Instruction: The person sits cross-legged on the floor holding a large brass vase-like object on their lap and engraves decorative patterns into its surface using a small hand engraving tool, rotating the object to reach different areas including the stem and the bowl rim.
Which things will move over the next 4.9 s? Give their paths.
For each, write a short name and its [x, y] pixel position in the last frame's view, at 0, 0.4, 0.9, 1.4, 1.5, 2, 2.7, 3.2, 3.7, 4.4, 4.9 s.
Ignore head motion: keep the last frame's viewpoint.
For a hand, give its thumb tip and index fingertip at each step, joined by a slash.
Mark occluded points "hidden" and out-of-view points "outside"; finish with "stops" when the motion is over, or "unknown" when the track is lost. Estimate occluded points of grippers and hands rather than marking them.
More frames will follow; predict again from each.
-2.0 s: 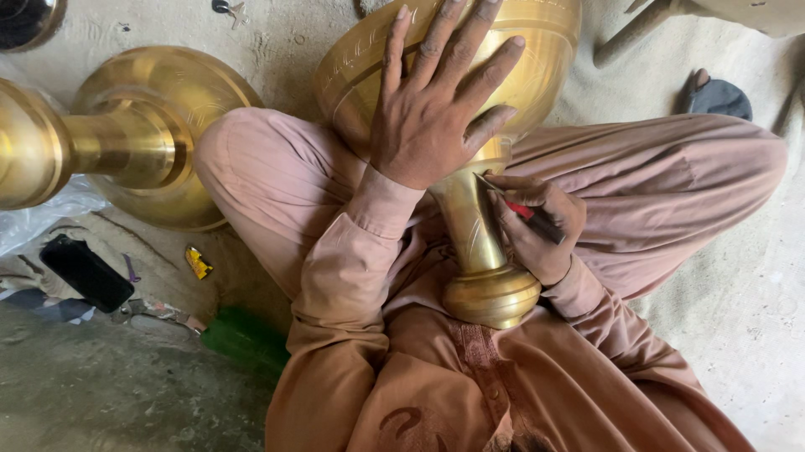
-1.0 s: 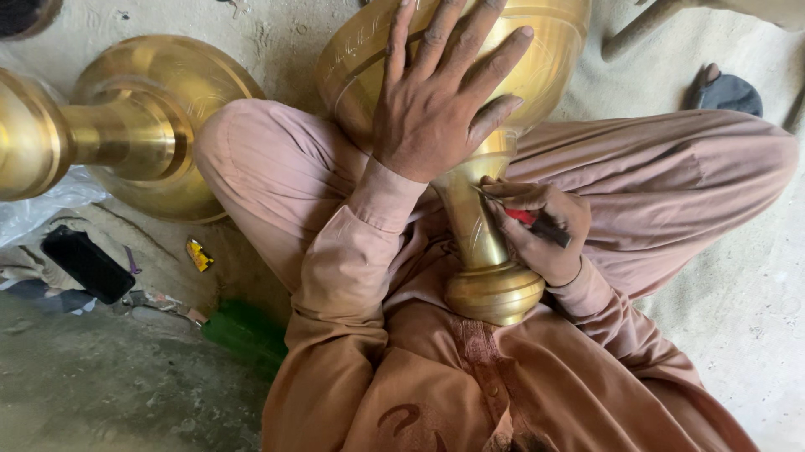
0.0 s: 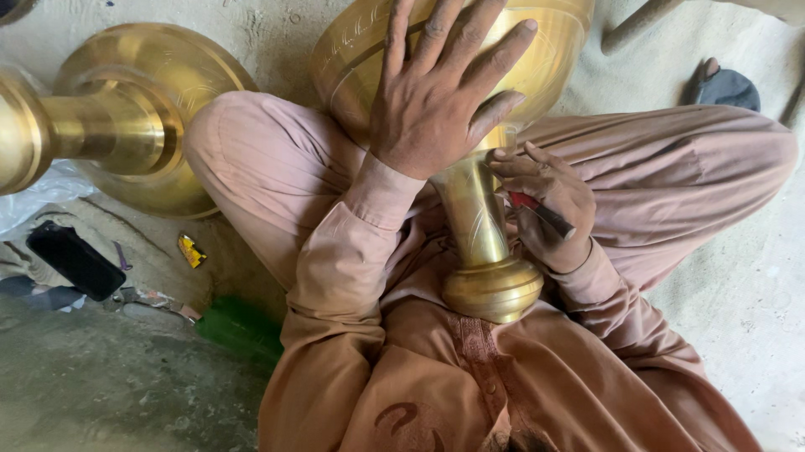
red and black engraving tool: [531, 205] [527, 199] [532, 197] [548, 192] [546, 198] [532, 198] [540, 196] [529, 208] [527, 209] [519, 227] [548, 240]
left hand: [523, 95]/[531, 23] [521, 95]/[530, 22] [517, 100]/[530, 29] [514, 100]/[530, 27] [513, 97]/[531, 23] [519, 98]/[534, 25] [515, 105]/[533, 36] [518, 99]/[530, 31] [519, 99]/[534, 31] [516, 100]/[534, 33] [398, 42]/[380, 7]
right hand: [504, 182]/[508, 181] [503, 174]/[511, 176] [510, 181]/[516, 175] [516, 189]/[524, 181] [517, 195]/[525, 184] [507, 186]/[515, 180] [514, 193]/[517, 181] [508, 200]/[523, 197] [498, 194]/[519, 199] [489, 214]/[506, 220] [507, 235]/[520, 231]

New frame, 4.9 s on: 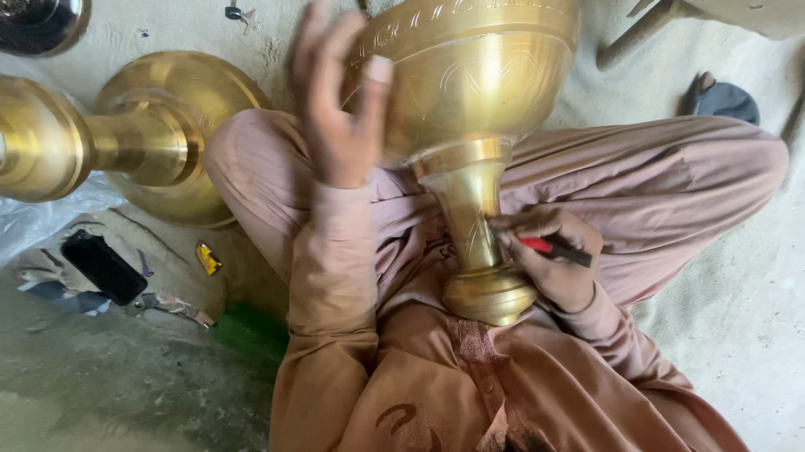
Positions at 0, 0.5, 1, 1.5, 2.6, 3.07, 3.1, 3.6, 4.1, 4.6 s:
large brass vase: [458, 133] [456, 128] [482, 119] [483, 131] [478, 135] stops
red and black engraving tool: [540, 245] [539, 258] [552, 227] [538, 210] [523, 229] [527, 212] [528, 212] [539, 207] [548, 206] [549, 214]
left hand: [394, 64]/[378, 34] [516, 45]/outside [502, 108]/[508, 51] [536, 113]/[558, 47] [533, 117]/[555, 54] [534, 118]/[552, 52] [534, 118]/[552, 51] [532, 118]/[547, 54] [530, 119]/[548, 56] [529, 116]/[549, 50]
right hand: [502, 240]/[513, 237] [509, 257]/[525, 254] [519, 225]/[535, 220] [513, 197]/[528, 196] [497, 216]/[508, 214] [511, 202]/[523, 200] [511, 202]/[524, 200] [518, 205]/[522, 191] [520, 205]/[534, 200] [524, 210]/[537, 207]

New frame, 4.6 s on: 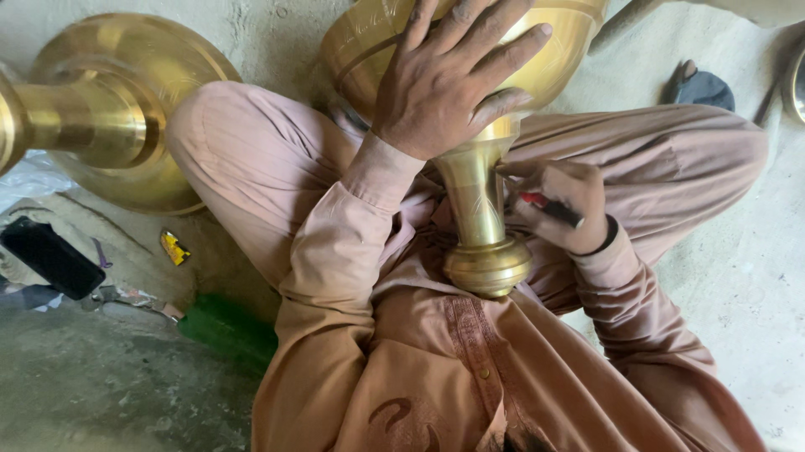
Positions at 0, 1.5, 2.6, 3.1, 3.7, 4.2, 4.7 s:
large brass vase: [467, 113] [466, 112] [465, 117] [466, 109] [475, 101] [444, 91] [464, 96]
red and black engraving tool: [540, 202] [541, 200] [514, 212] [526, 214] [563, 252] [551, 236] [547, 235]
left hand: [522, 99]/[547, 27] [521, 98]/[545, 28] [521, 101]/[544, 37] [523, 93]/[545, 23] [508, 78]/[527, 17] [430, 56]/outside [508, 56]/[504, 2]
right hand: [514, 199]/[528, 195] [512, 193]/[528, 191] [491, 204]/[496, 199] [505, 204]/[511, 202] [541, 232]/[555, 238] [530, 221]/[542, 220] [524, 225]/[534, 219]

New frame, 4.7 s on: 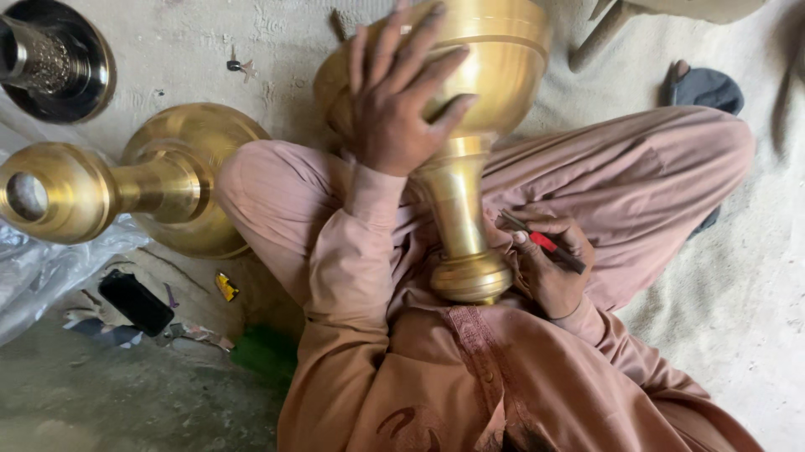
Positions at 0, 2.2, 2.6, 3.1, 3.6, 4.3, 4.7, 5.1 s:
large brass vase: [443, 128] hidden hidden hidden [450, 145] [457, 146] stops
red and black engraving tool: [542, 241] [521, 259] [518, 266] [517, 279] [524, 252] stops
right hand: [519, 235]/[528, 228] [492, 250]/[498, 241] [490, 260]/[492, 249] [500, 278]/[497, 268] [504, 257]/[504, 245] [506, 258]/[518, 250] [505, 253]/[513, 247] [508, 261]/[516, 254]

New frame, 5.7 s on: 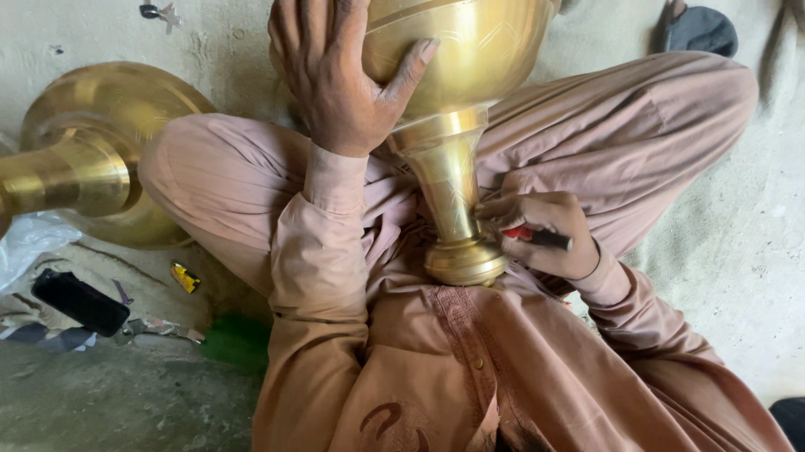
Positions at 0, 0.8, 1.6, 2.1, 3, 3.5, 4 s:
large brass vase: [433, 102] [429, 108] [427, 105] [425, 109] [422, 95] [413, 99] [414, 98]
red and black engraving tool: [523, 234] [514, 229] [505, 246] [504, 251] [524, 238] [531, 207] [499, 222]
left hand: [431, 47]/outside [432, 52]/outside [432, 49]/outside [438, 48]/outside [359, 33]/outside [401, 27]/outside [467, 1]/outside
right hand: [501, 241]/[494, 224] [491, 238]/[495, 229] [478, 237]/[485, 228] [475, 242]/[481, 233] [494, 227]/[503, 228] [514, 197]/[522, 198] [476, 219]/[484, 212]

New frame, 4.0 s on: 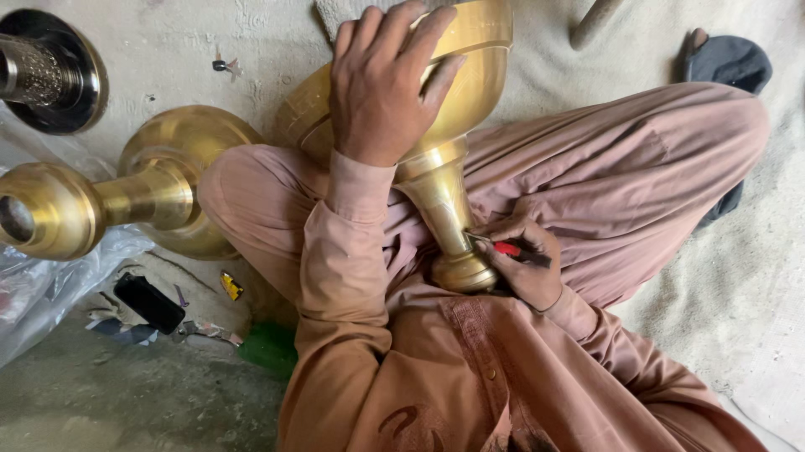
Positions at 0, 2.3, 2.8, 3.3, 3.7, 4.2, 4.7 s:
large brass vase: [415, 138] [399, 149] stops
red and black engraving tool: [507, 249] [496, 250] [492, 241] [497, 240] [504, 241] [506, 242] [501, 248]
left hand: [460, 57]/[447, 4] [419, 76]/[388, 61] unknown
right hand: [485, 245]/[492, 238] [485, 245]/[477, 241] [484, 242]/[477, 232] [482, 245]/[480, 238] [486, 249]/[485, 237] [485, 248]/[489, 243] [484, 249]/[482, 241]

